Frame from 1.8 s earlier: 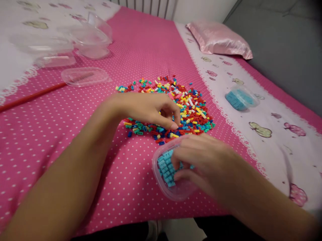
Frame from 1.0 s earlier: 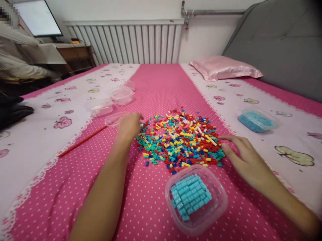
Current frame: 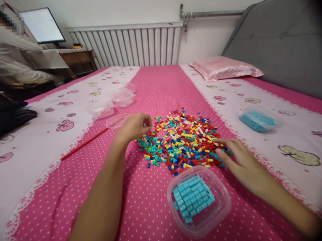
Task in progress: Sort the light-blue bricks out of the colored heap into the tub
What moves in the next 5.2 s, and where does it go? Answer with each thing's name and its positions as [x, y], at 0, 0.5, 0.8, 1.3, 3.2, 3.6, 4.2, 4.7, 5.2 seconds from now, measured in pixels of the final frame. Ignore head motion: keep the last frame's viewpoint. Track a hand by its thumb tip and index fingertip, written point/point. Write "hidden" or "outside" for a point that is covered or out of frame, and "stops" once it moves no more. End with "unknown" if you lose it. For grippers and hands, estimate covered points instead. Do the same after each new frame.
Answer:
left hand: [150, 130]/[151, 130] [157, 139]/[159, 140] [159, 136]/[160, 136] [164, 134]/[162, 133] [209, 165]/[207, 155] [203, 166]/[201, 154] [200, 169]/[201, 150] [209, 170]/[205, 151] [197, 170]/[200, 157]

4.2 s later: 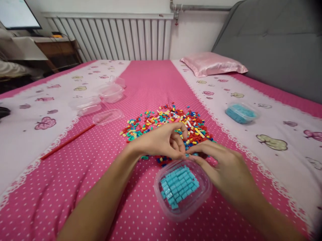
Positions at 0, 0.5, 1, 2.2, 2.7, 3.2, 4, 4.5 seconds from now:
left hand: [184, 160]/[185, 142] [192, 160]/[189, 142] [182, 161]/[185, 148] [176, 157]/[182, 149] [175, 156]/[184, 148] [182, 160]/[185, 149] [186, 159]/[190, 149] [184, 159]/[190, 150]
right hand: [192, 154]/[187, 156] [192, 153]/[190, 157] [190, 156]/[185, 159] [178, 187]/[184, 193] [182, 176]/[185, 190] [199, 163]/[198, 161] [194, 158]/[192, 159] [195, 163]/[192, 164]

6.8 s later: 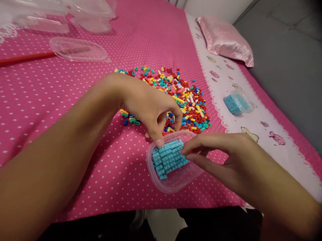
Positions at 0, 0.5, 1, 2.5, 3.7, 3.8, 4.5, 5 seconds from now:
long yellow brick strip: [200, 111] [200, 111] [200, 111] [200, 111] hidden hidden [192, 108] [201, 104]
left hand: [166, 146]/[176, 138] [168, 148]/[176, 138] [165, 150]/[177, 140] [168, 149]/[178, 140] [169, 98]/[167, 86] [176, 110]/[177, 93] [176, 108]/[179, 106] [179, 96]/[180, 94]
right hand: [189, 154]/[184, 159] [188, 155]/[186, 166] [185, 155]/[186, 163] [187, 151]/[185, 159] [193, 110]/[195, 101] [194, 110]/[194, 102] [191, 108]/[191, 105] [203, 103]/[201, 101]

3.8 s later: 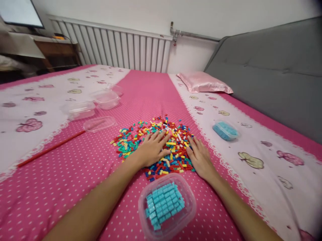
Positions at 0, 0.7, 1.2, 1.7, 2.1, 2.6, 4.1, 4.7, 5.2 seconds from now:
left hand: [170, 151]/[169, 136] [169, 150]/[172, 147] [168, 141]/[170, 138] [175, 143]/[173, 142] [180, 145]/[177, 138] [176, 146]/[182, 147] [178, 148]/[179, 147] [179, 149]/[180, 146] [180, 151]/[178, 149]
right hand: [186, 147]/[188, 138] [184, 146]/[184, 142] [190, 142]/[189, 139] [183, 147]/[182, 146] [180, 149]/[177, 143] [184, 147]/[182, 145] [184, 149]/[192, 141] [183, 149]/[191, 141] [182, 152]/[189, 144]

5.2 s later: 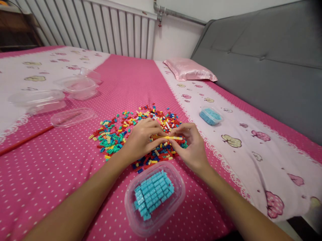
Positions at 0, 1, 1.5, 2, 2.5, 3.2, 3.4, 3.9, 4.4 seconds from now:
right hand: [169, 140]/[177, 132] [170, 140]/[179, 131] [170, 139]/[178, 130] [170, 139]/[178, 127] [171, 140]/[177, 126] [170, 141]/[180, 127] [170, 141]/[180, 127] [170, 141]/[179, 125] [171, 140]/[181, 122]

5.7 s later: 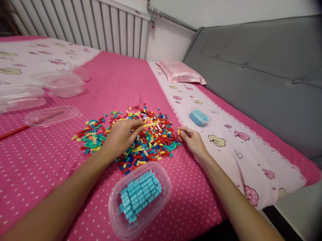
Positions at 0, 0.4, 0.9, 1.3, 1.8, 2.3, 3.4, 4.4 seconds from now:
long yellow brick strip: [147, 125] [78, 93] [63, 104] [47, 101] [102, 122] [98, 136] stops
left hand: [146, 128]/[147, 127] [80, 98]/[86, 97] [60, 94]/[69, 99] [32, 78]/[59, 104] [110, 126]/[108, 124] [133, 149]/[134, 153] [162, 165]/[150, 151] [152, 162]/[146, 138]
right hand: [177, 130]/[176, 129] [176, 132]/[175, 130] [174, 137]/[173, 137] [174, 138]/[172, 139] [169, 138]/[168, 131] [165, 141]/[165, 130] [158, 160]/[155, 159] [154, 184]/[163, 199]

